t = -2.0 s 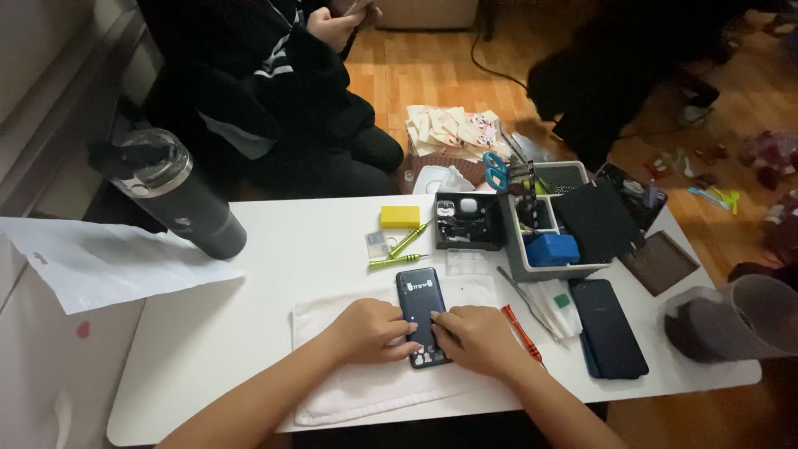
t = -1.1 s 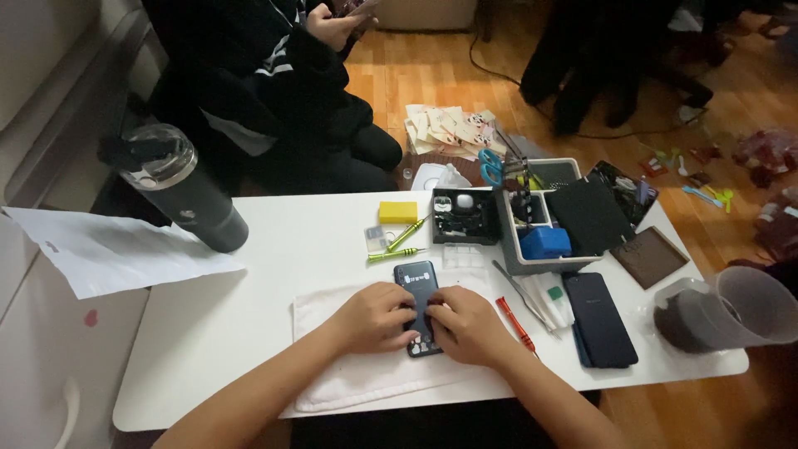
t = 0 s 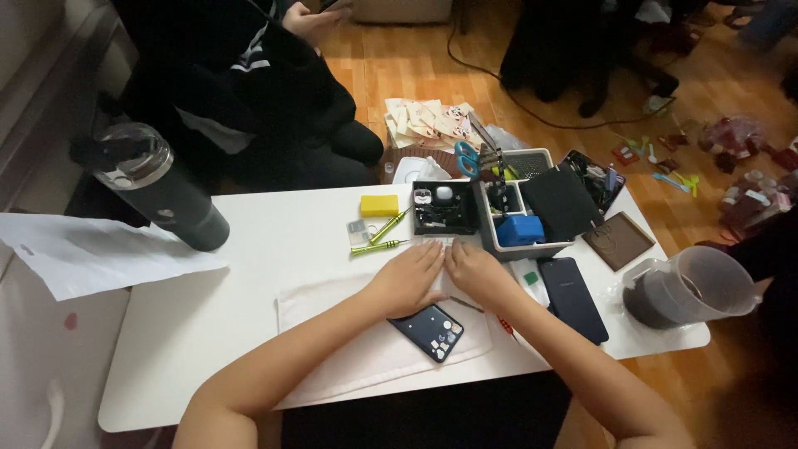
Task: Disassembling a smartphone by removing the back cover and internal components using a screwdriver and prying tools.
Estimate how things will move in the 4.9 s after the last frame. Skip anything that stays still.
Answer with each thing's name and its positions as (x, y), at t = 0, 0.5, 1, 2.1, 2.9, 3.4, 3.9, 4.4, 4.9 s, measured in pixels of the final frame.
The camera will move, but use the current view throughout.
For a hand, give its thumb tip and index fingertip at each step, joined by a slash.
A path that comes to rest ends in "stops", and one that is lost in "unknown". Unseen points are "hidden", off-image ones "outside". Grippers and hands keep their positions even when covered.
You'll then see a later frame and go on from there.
smartphone body with orange flex cables: (423, 324) (421, 327) (419, 327) (381, 283) (377, 289) (382, 291) stops
dark phone back cover: (424, 324) (422, 327) (420, 327) (381, 282) (375, 288) (382, 290) stops
thin metal prying tool: (466, 304) (466, 304) (466, 304) (442, 241) (414, 251) (419, 253) (421, 254) stops
left hand: (444, 294)/(445, 255) (442, 302)/(438, 260) (417, 360)/(422, 304) (398, 301)/(378, 267) (380, 272)/(385, 281) (390, 282)/(387, 283) (393, 283)/(384, 280) (394, 283)/(382, 280) (397, 289)/(380, 281)
right hand: (454, 262)/(446, 255) (457, 254)/(448, 251) (472, 303)/(470, 291) (444, 248)/(436, 230) (434, 253)/(413, 238) (441, 251)/(413, 248) (443, 250)/(417, 247) (443, 250)/(418, 249) (440, 255)/(416, 254)

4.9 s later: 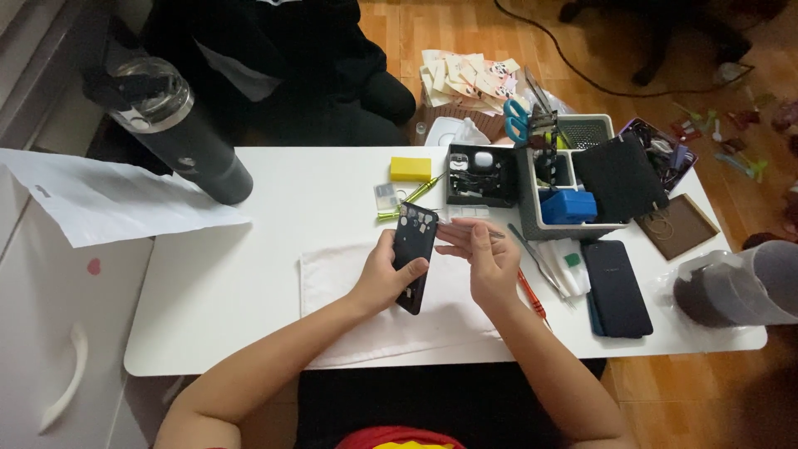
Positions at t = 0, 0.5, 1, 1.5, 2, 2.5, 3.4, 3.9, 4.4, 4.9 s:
smartphone body with orange flex cables: (414, 258) (415, 257) (414, 254) (412, 253) (413, 251) (403, 258) (391, 261) (389, 255) (380, 251) (375, 248)
dark phone back cover: (414, 257) (414, 256) (413, 253) (412, 252) (411, 251) (402, 257) (390, 261) (388, 255) (378, 250) (372, 248)
thin metal prying tool: (465, 229) (466, 234) (467, 238) (464, 239) (459, 239) (433, 248) (423, 283) (418, 301) (412, 318) (395, 328)
left hand: (428, 259)/(409, 248) (429, 262)/(407, 247) (439, 277)/(403, 242) (438, 272)/(404, 239) (438, 270)/(390, 200) (420, 273)/(410, 219) (393, 243)/(380, 220) (393, 234)/(371, 215) (388, 231)/(353, 207) (371, 216)/(343, 205)
right hand: (481, 226)/(452, 223) (480, 232)/(452, 227) (481, 240)/(455, 233) (473, 243)/(449, 237) (467, 246)/(444, 239) (446, 272)/(428, 261) (426, 274)/(410, 267) (432, 292)/(419, 280) (418, 298)/(425, 292) (407, 288)/(402, 274)

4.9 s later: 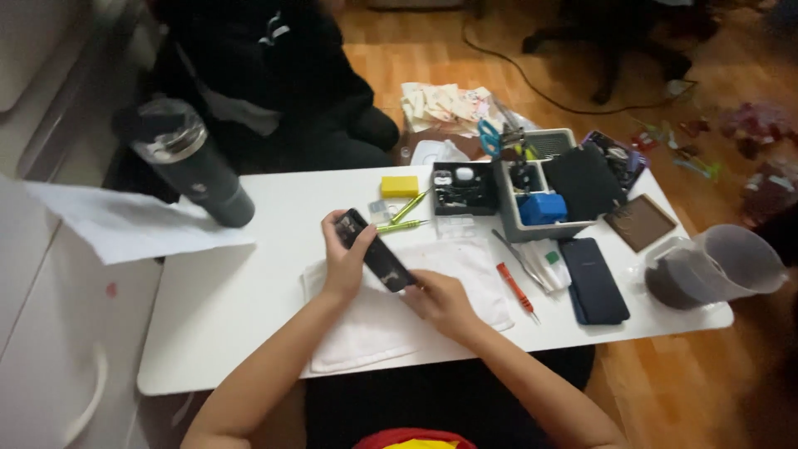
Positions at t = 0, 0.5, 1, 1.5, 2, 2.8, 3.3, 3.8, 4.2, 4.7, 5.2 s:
smartphone body with orange flex cables: (375, 252) (400, 242) (436, 272) (429, 291) (429, 291) (426, 290) (429, 290) (437, 273) (410, 278) stops
dark phone back cover: (372, 253) (374, 266) (350, 251) (352, 254) (396, 248) (342, 264) (310, 246) (304, 253) stops
thin metal prying tool: (405, 292) (390, 298) (390, 298) (390, 298) (390, 298) (390, 298) (390, 298) (402, 301) (417, 299) (432, 296) (479, 269)
red precision screwdriver: (517, 291) (517, 291) (517, 291) (517, 291) (517, 291) (517, 291) (517, 291) (517, 291) (517, 291) (517, 291) (514, 274)
left hand: (370, 223)/(344, 216) (374, 223)/(365, 210) (342, 211)/(335, 205) (330, 225)/(340, 203) (392, 256)/(371, 216) (343, 288)/(327, 273) (323, 277)/(320, 265) (387, 295)/(380, 295) (381, 299)/(373, 298) (423, 282)/(420, 286) (426, 303)/(427, 255)
right hand: (406, 286)/(401, 274) (439, 257)/(429, 252) (482, 264)/(470, 263) (423, 281)/(434, 251) (411, 288)/(413, 224) (416, 303)/(421, 250) (443, 319)/(441, 272) (447, 299)/(457, 263) (423, 289)/(417, 256) (438, 304)/(436, 300) (495, 270)/(498, 267)

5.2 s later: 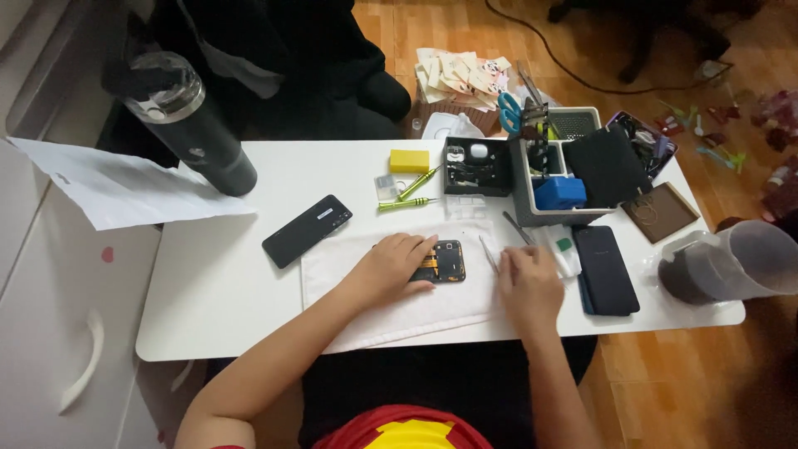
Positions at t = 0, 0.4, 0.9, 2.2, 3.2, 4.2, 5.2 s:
smartphone body with orange flex cables: (421, 262) (419, 277) (419, 276) (408, 276) stops
red precision screwdriver: (522, 259) (521, 245) (469, 213) (460, 227) (451, 231) stops
left hand: (432, 286)/(434, 237) (427, 305)/(425, 262) (439, 308)/(436, 262) (450, 253)/(450, 206) (462, 244)/(462, 238) (462, 249)/(456, 241) (458, 250)/(460, 251)
right hand: (505, 256)/(508, 253) (520, 248)/(526, 250) (464, 206)/(462, 208) (451, 233)/(448, 226) (451, 219)/(465, 225) (452, 231)/(457, 231) (448, 226)/(463, 234)

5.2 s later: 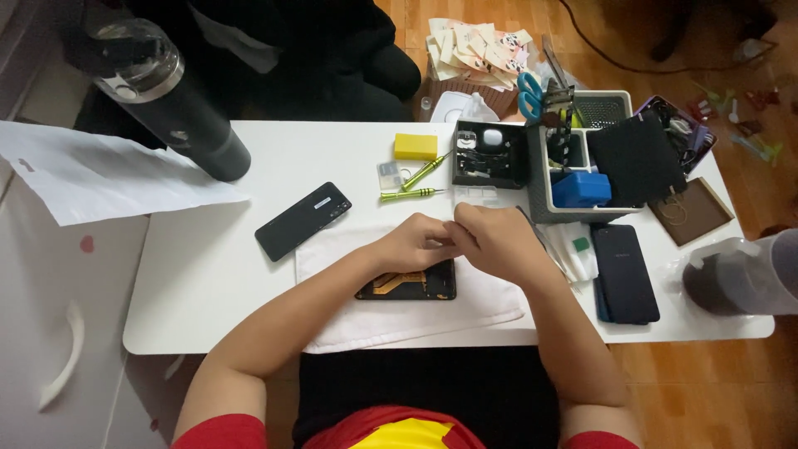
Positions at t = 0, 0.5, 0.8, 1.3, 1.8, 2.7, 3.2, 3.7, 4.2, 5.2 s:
red precision screwdriver: (454, 237) (453, 238) (452, 236) (453, 242) (454, 240) (457, 247) (457, 223) (456, 220) (458, 222) (455, 227)
left hand: (464, 252)/(466, 252) (464, 249)/(462, 248) (465, 256)/(452, 242) (465, 260)/(466, 253) (464, 258)/(469, 243) (436, 316)/(448, 256) (460, 257)/(466, 223) (467, 231)/(471, 226) (459, 234)/(468, 231) (461, 243)/(456, 224)
right hand: (454, 225)/(471, 235) (453, 222)/(469, 234) (452, 220)/(458, 217) (454, 224)/(452, 201) (453, 221)/(448, 200) (455, 221)/(446, 202) (461, 202)/(452, 179) (459, 203)/(449, 176) (460, 202)/(451, 171) (458, 209)/(447, 181)

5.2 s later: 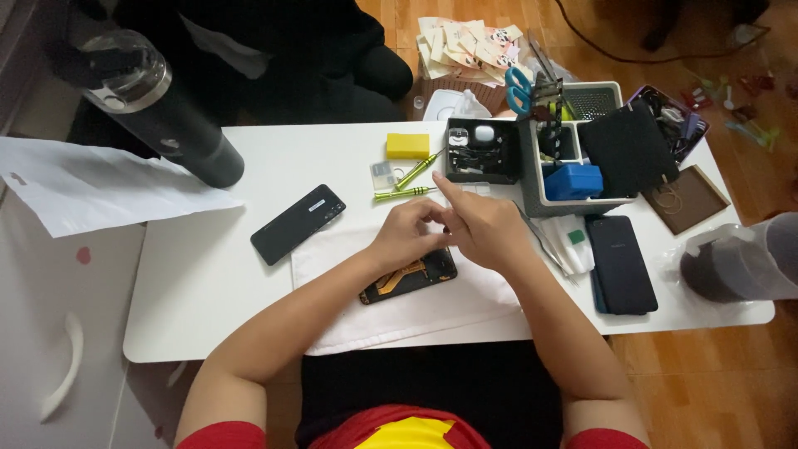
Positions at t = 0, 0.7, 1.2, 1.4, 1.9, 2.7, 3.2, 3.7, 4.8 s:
red precision screwdriver: (446, 223) (449, 221) (447, 221) (449, 219) (450, 219) (451, 220) (454, 230) (454, 233) (453, 240)
left hand: (453, 240)/(447, 220) (451, 232)/(456, 225) (452, 236)/(448, 218) (453, 225)/(459, 219) (451, 228)/(458, 224) (450, 227)/(456, 223) (452, 234)/(462, 225) (456, 242)/(457, 235) (456, 243)/(453, 239)
right hand: (447, 206)/(436, 178) (453, 203)/(442, 171) (452, 204)/(439, 175) (452, 202)/(442, 172) (452, 201)/(442, 172) (453, 200)/(443, 170) (461, 201)/(446, 181) (456, 205)/(443, 194) (455, 207)/(441, 196)

